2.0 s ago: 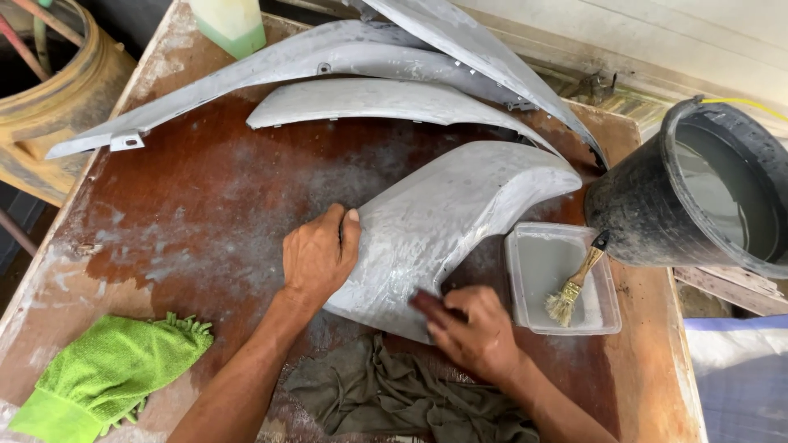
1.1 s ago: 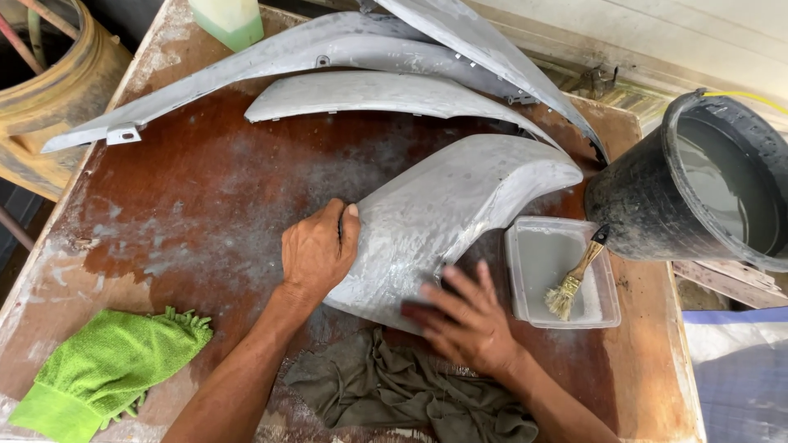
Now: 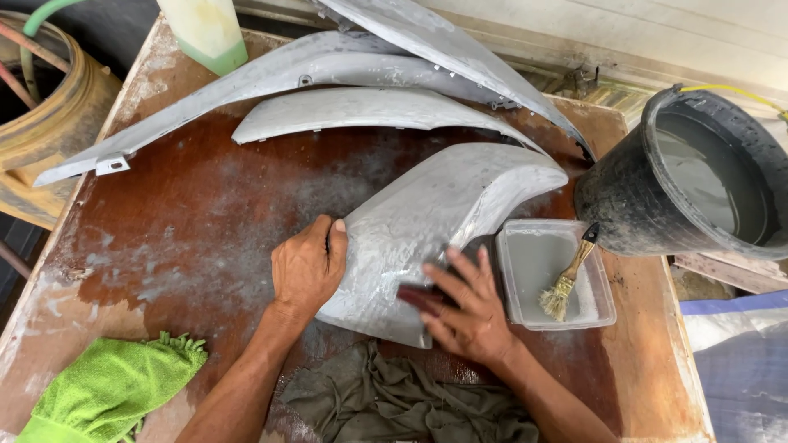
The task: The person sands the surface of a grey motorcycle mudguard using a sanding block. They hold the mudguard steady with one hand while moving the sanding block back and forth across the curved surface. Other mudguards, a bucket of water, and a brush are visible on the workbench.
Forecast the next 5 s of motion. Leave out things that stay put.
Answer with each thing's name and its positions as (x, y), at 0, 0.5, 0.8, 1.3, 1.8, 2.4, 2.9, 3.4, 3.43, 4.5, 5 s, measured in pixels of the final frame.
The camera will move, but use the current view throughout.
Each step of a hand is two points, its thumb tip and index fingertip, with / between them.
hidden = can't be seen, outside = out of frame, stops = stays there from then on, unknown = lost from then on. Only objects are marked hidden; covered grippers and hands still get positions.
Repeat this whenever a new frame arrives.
dark red sanding block: (420, 299) (411, 309) (416, 295) (402, 318) (422, 282) (422, 290) (448, 265) (435, 282) (431, 285) (430, 300) (432, 283)
right hand: (419, 311)/(414, 298) (412, 321)/(403, 309) (416, 306)/(414, 301) (405, 332)/(407, 329) (424, 292)/(423, 286) (425, 303)/(422, 291) (450, 281)/(440, 266) (440, 298)/(420, 290) (440, 297)/(422, 289) (444, 305)/(427, 312) (444, 300)/(434, 304)

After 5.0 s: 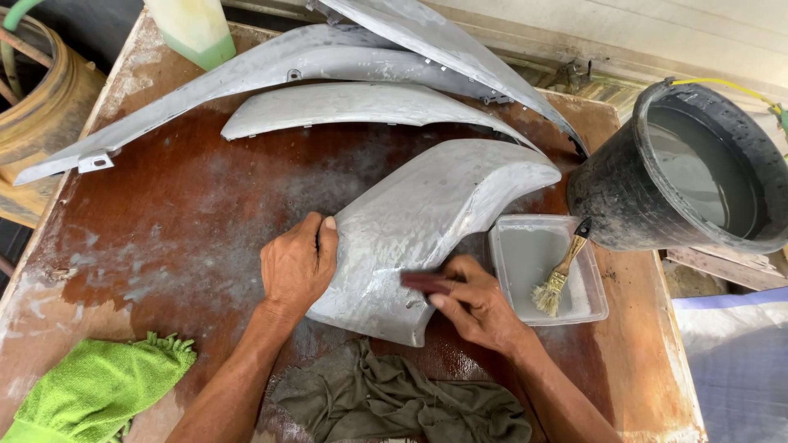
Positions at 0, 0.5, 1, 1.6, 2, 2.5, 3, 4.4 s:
dark red sanding block: (424, 282) (439, 265) (408, 288) (415, 268) (415, 264) (405, 273) (391, 298) (390, 336)
right hand: (435, 299)/(426, 302) (441, 279)/(438, 275) (410, 304)/(402, 296) (415, 280)/(409, 271) (415, 273)/(413, 264) (407, 286)/(401, 279) (393, 310)/(386, 308) (402, 350)/(400, 342)

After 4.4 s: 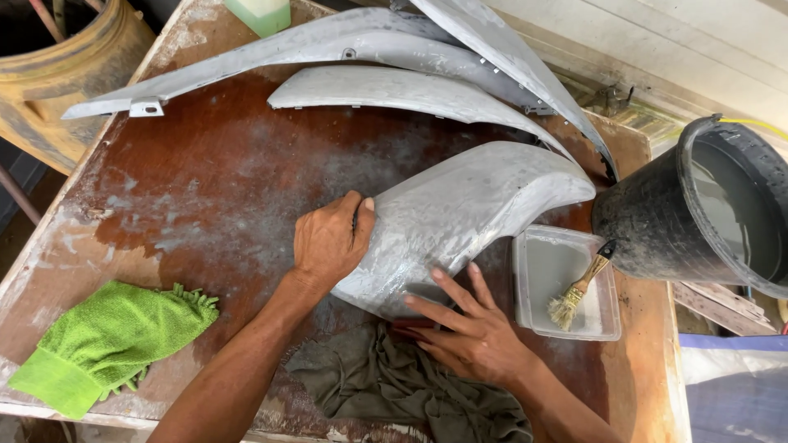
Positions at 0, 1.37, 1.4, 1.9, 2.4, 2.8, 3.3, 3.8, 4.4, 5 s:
dark red sanding block: (411, 329) (417, 328) (414, 323) (407, 317) (413, 312) (420, 314) (440, 294) (444, 300) (435, 305) (446, 302)
right hand: (422, 345)/(420, 336) (429, 342)/(419, 331) (426, 340)/(417, 327) (418, 333)/(407, 322) (421, 326)/(425, 331) (430, 326)/(421, 317) (442, 303)/(440, 307) (443, 311)/(440, 305) (435, 314)/(430, 304) (440, 313)/(446, 312)

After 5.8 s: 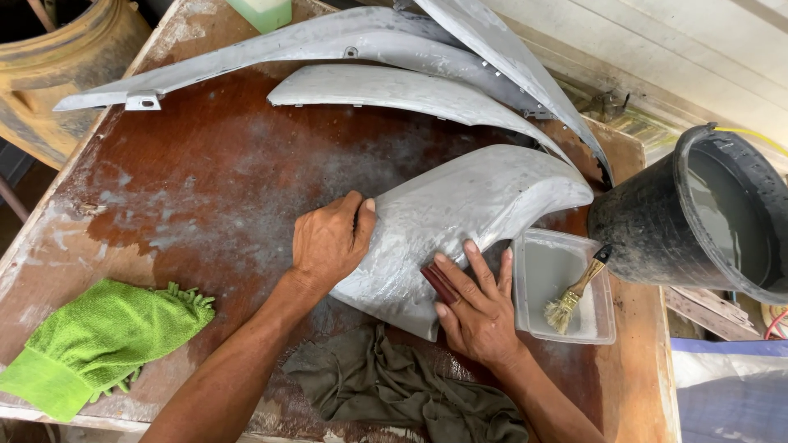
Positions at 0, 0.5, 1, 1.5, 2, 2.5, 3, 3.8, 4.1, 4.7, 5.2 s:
dark red sanding block: (441, 282) (427, 300) (440, 283) (433, 285) (425, 303) (447, 274) (447, 272) (437, 271) (457, 248) (424, 283) (438, 277)
left hand: (364, 202)/(353, 226) (387, 222)/(385, 190) (398, 227)/(388, 189) stops
right hand: (436, 300)/(431, 275) (428, 314)/(418, 297) (437, 297)/(428, 286) (431, 302)/(423, 283) (426, 317)/(416, 301) (447, 287)/(439, 271) (445, 284)/(435, 264) (435, 282)/(428, 272) (452, 259)/(445, 247) (423, 294)/(418, 284) (436, 288)/(428, 276)

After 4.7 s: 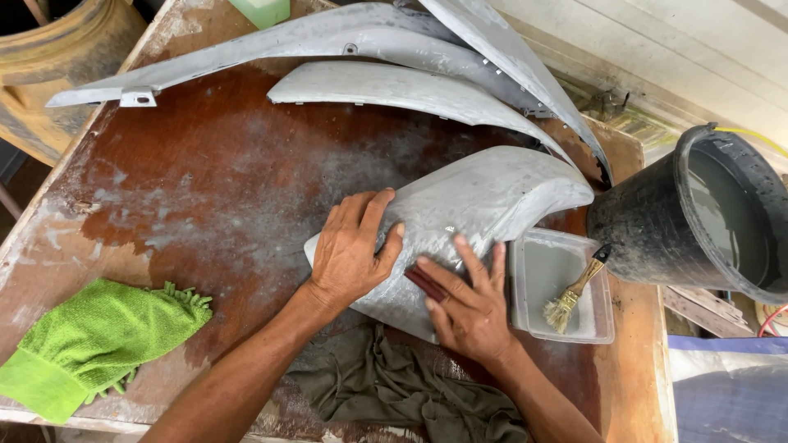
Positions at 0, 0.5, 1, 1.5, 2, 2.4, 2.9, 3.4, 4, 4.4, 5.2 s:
dark red sanding block: (425, 283) (439, 276) (429, 297) (416, 317) (436, 296) (442, 298) (435, 317) (443, 306) (497, 286) (519, 284) (541, 269)
left hand: (398, 225)/(391, 191) (396, 227)/(388, 190) (397, 227)/(388, 192) (396, 228)/(388, 191) (397, 228)/(389, 192) (396, 226)/(388, 192) (397, 226)/(388, 193) (397, 227)/(389, 192) (441, 332)/(447, 222) (446, 308)/(449, 231) (554, 320)/(527, 302)
right hand: (423, 294)/(418, 284) (437, 288)/(428, 275) (431, 308)/(421, 302) (419, 327)/(406, 311) (435, 304)/(427, 298) (444, 308)/(432, 293) (435, 326)/(423, 311) (441, 319)/(434, 323) (490, 297)/(484, 273) (514, 294)/(508, 273) (544, 291)/(544, 290)

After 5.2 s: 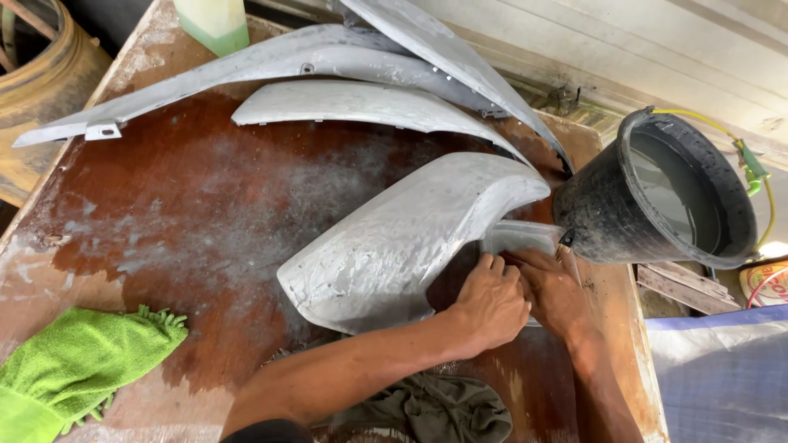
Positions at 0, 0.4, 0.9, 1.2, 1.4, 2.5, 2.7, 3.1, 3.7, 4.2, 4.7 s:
dark red sanding block: (512, 260) (521, 261) (534, 250) (484, 241) (446, 237) (399, 292) (403, 286) (405, 294) (409, 306) (427, 290) (430, 260)
left hand: (526, 305)/(502, 293) (534, 317)/(513, 310) (526, 297)/(513, 287) (418, 223)/(421, 207) (371, 209)/(363, 189) (360, 211)/(349, 231) (360, 211)/(350, 232) (361, 211)/(350, 233) (365, 214)/(357, 225) (365, 217)/(357, 227) (362, 213)/(350, 232)
right hand: (516, 280)/(517, 279) (527, 273)/(531, 283) (533, 265)/(535, 269) (479, 252)/(473, 242) (435, 254)/(434, 235) (396, 302)/(393, 303) (403, 297)/(395, 294) (405, 303)/(412, 321) (407, 321)/(403, 308) (426, 301)/(416, 281) (427, 266)/(419, 253)

